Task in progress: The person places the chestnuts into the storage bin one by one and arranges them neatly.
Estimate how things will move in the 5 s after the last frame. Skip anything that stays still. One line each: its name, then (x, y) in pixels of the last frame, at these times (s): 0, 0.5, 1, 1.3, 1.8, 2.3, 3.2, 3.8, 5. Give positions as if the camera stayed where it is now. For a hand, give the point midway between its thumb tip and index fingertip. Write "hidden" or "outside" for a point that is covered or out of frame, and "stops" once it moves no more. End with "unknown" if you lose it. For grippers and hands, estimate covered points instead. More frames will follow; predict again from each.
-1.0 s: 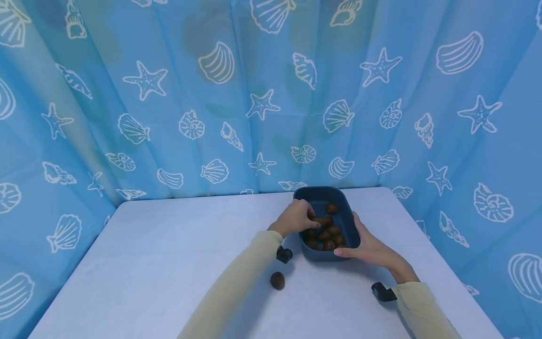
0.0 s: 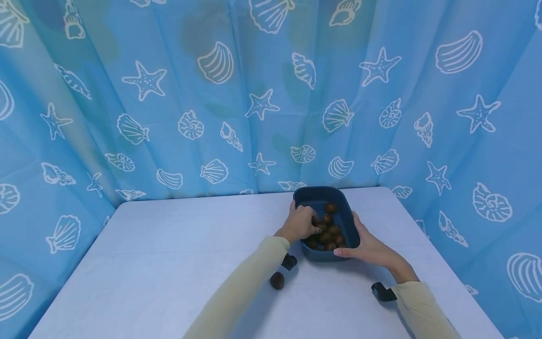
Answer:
brown chestnut: (277, 281) (277, 281) (277, 281) (277, 281) (277, 279) (277, 279) (275, 262) (288, 228) (314, 220)
left hand: (322, 224) (311, 208) (282, 228) (278, 251) (285, 276) (283, 277) (282, 258) (293, 227) (318, 218)

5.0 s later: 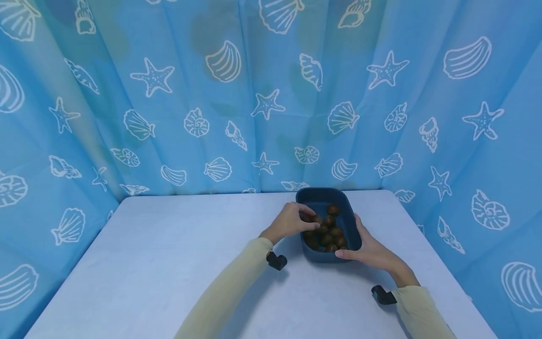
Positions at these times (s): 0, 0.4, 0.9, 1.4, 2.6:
brown chestnut: (316, 220) (318, 228) (319, 234) (320, 235) hidden
left hand: (320, 219) (321, 227) (322, 232) (323, 234) (300, 211)

